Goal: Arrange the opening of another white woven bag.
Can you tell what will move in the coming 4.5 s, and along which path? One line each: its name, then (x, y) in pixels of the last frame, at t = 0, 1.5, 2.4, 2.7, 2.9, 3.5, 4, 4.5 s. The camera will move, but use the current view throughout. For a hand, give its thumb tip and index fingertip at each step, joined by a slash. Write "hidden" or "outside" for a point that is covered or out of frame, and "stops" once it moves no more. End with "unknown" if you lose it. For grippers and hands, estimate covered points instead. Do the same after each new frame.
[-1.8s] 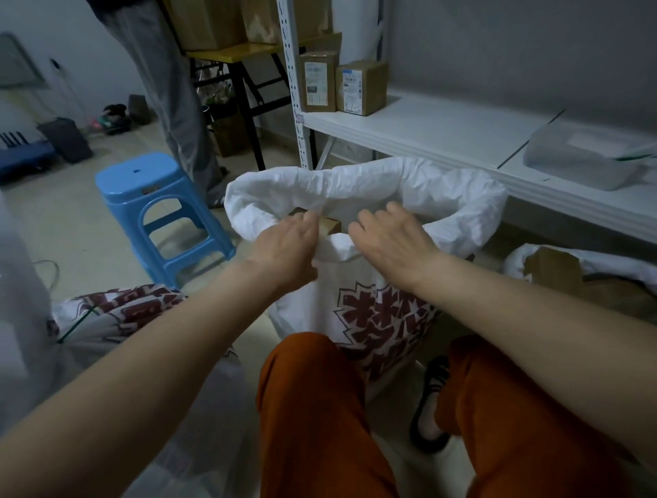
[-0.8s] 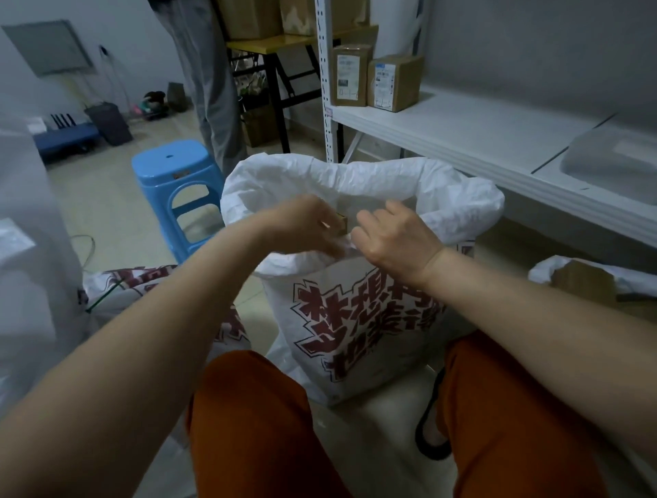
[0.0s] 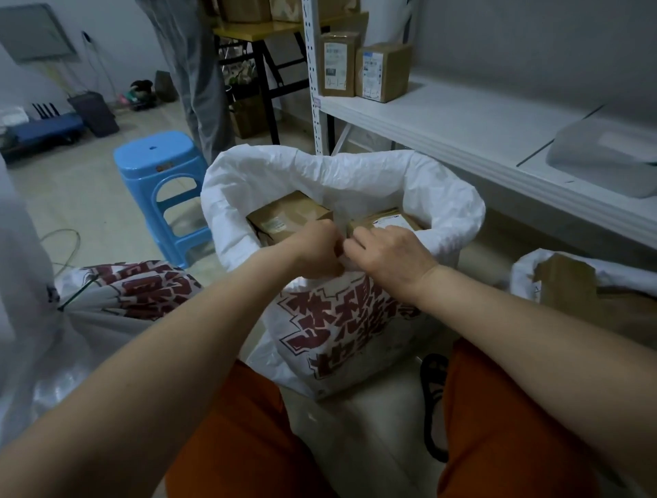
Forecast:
open white woven bag of parcels: (339, 267) (335, 260) (342, 262) (339, 265) (340, 260) (358, 260) (355, 253) (342, 262)
left hand: (339, 264)/(335, 261) (349, 260)/(353, 250) (439, 289)/(410, 264) (418, 257)/(422, 244) (437, 267)/(439, 256) (444, 187)/(425, 192) (448, 163)/(435, 156) (355, 161)/(363, 163)
right hand: (354, 248)/(358, 251) (438, 237)/(455, 244) (431, 228)/(424, 233) (450, 222)/(446, 223) (429, 210)/(442, 214) (473, 232)/(465, 234) (464, 209)/(462, 211) (478, 221)/(467, 221)

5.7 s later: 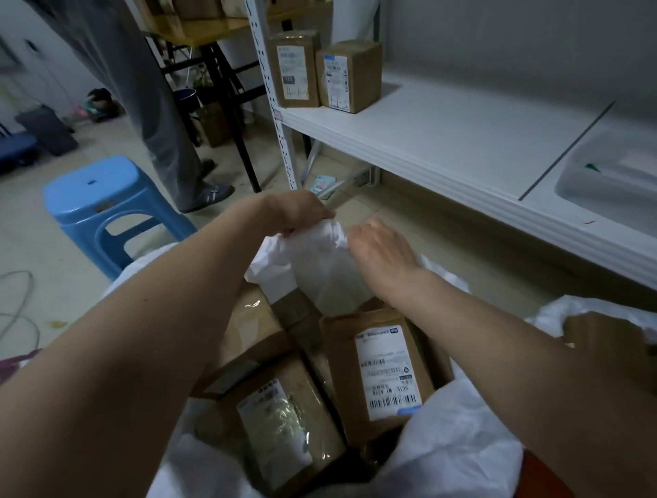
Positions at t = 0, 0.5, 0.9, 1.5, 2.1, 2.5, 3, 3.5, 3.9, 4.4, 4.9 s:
open white woven bag of parcels: (318, 370) (323, 375) (314, 388) (315, 429) (334, 442) (328, 430) (296, 405) (287, 398) (270, 429) (263, 429) (281, 428)
left hand: (335, 211)/(321, 229) (286, 239)/(292, 246) (276, 213)/(266, 218) (204, 290)/(222, 305) (163, 354)/(171, 364) (162, 340)/(159, 366) (155, 363)/(147, 366) (154, 365)/(166, 368) (190, 437)/(201, 400) (135, 486)/(135, 454) (220, 413)/(236, 394)
right hand: (362, 244)/(352, 230) (381, 217)/(388, 213) (322, 230)/(318, 237) (249, 290)/(223, 273) (249, 264)/(215, 247) (212, 318)/(210, 332) (125, 406)/(156, 339) (235, 416)/(211, 383) (213, 465)/(213, 450) (238, 471)/(243, 450) outside

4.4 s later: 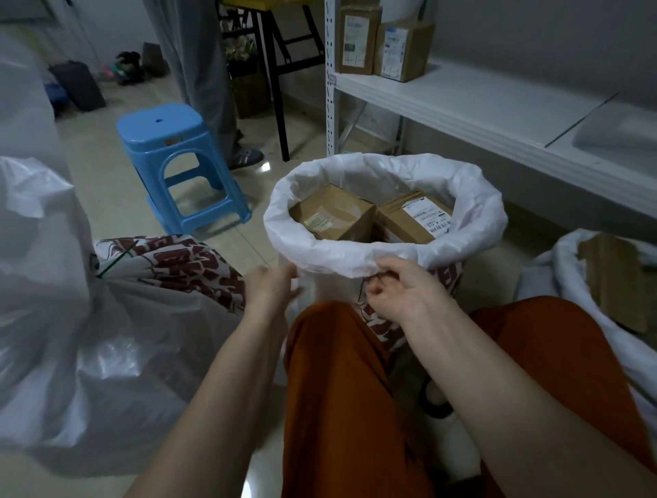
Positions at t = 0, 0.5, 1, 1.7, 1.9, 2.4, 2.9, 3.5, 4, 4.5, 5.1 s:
open white woven bag of parcels: (385, 241) (385, 257) (387, 260) (386, 255) (386, 253) (367, 247) (376, 248) (368, 245) (369, 242) (366, 238) (371, 241)
left hand: (294, 274)/(281, 266) (342, 245)/(352, 235) (317, 253)/(355, 218) (329, 273)/(352, 232) (350, 273)/(358, 262) (292, 272)/(302, 250) (342, 272)/(352, 250) (388, 280)/(376, 247) (393, 302)/(390, 271) (411, 280)/(415, 270) (484, 225)/(458, 244)
right hand: (367, 266)/(368, 257) (399, 298)/(394, 305) (414, 273)/(398, 278) (397, 295)/(382, 280) (380, 305)/(370, 285) (419, 276)/(410, 275) (422, 269)/(420, 264) (422, 255)/(421, 266) (435, 245)/(426, 246) (458, 231)/(480, 220) (467, 257)/(456, 245)

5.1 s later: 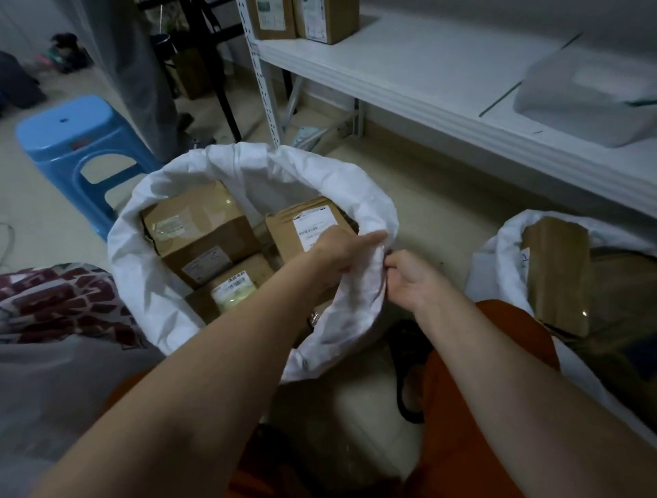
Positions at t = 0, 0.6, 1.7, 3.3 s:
open white woven bag of parcels: (257, 262) (262, 264) (281, 276) (298, 316)
left hand: (386, 231)/(365, 253) (381, 238)/(375, 240) (318, 170)/(310, 154) (200, 237)/(189, 250)
right hand: (379, 266)/(363, 254) (373, 233)/(383, 233) (386, 196)/(386, 188) (288, 196)/(279, 200)

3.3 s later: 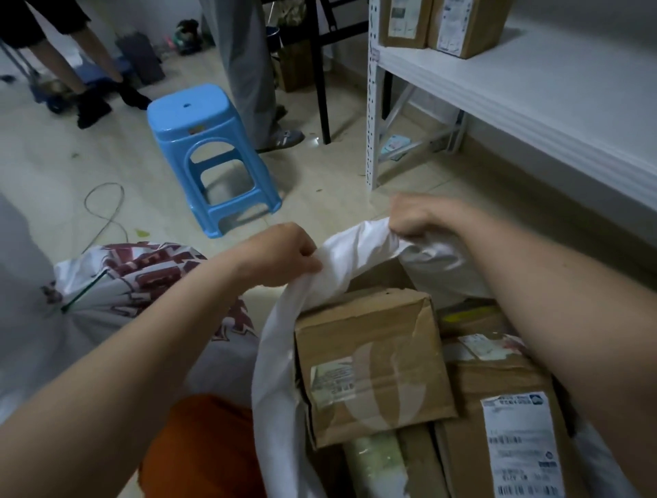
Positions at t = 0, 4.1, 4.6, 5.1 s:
open white woven bag of parcels: (411, 375) (391, 312) (393, 309) (383, 303)
left hand: (322, 264)/(309, 275) (315, 383)/(325, 367) unknown
right hand: (413, 233)/(405, 236) (432, 333)/(443, 341) (435, 396)/(430, 379) (486, 331)/(501, 330)

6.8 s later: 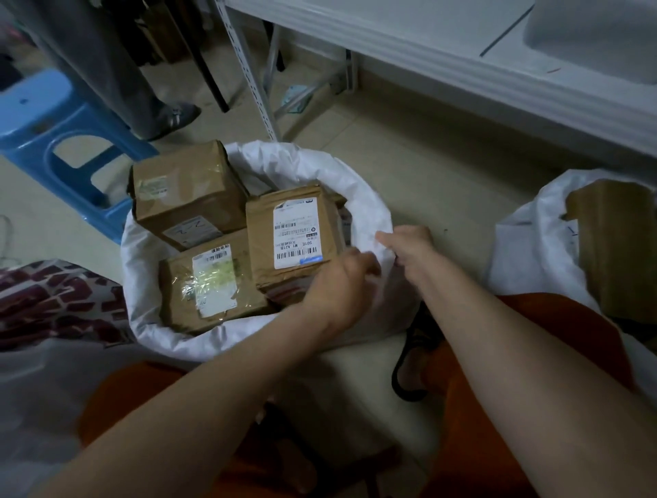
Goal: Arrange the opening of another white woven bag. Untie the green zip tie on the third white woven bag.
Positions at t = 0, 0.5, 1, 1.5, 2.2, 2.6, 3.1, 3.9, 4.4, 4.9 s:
open white woven bag of parcels: (265, 252) (281, 279) (285, 308) (287, 306) (317, 230) (334, 221) (351, 198) (317, 183) stops
white woven bag with green zip tie: (51, 354) (51, 354) (51, 354) (51, 354) (51, 354) (51, 354) (51, 354) (28, 355) (40, 330) (79, 321)
left hand: (370, 281)/(376, 269) (356, 174)/(348, 176) (350, 167)/(339, 167) (279, 161)/(281, 157) (321, 57)/(320, 46) (316, 116)/(322, 115) (135, 255)/(153, 241) outside outside outside
right hand: (373, 235)/(375, 240) (402, 235)/(391, 229) (351, 188)/(361, 186) (369, 184)/(372, 196) (392, 131)/(387, 134) (390, 122)/(390, 107) (187, 223)/(176, 238) outside outside outside

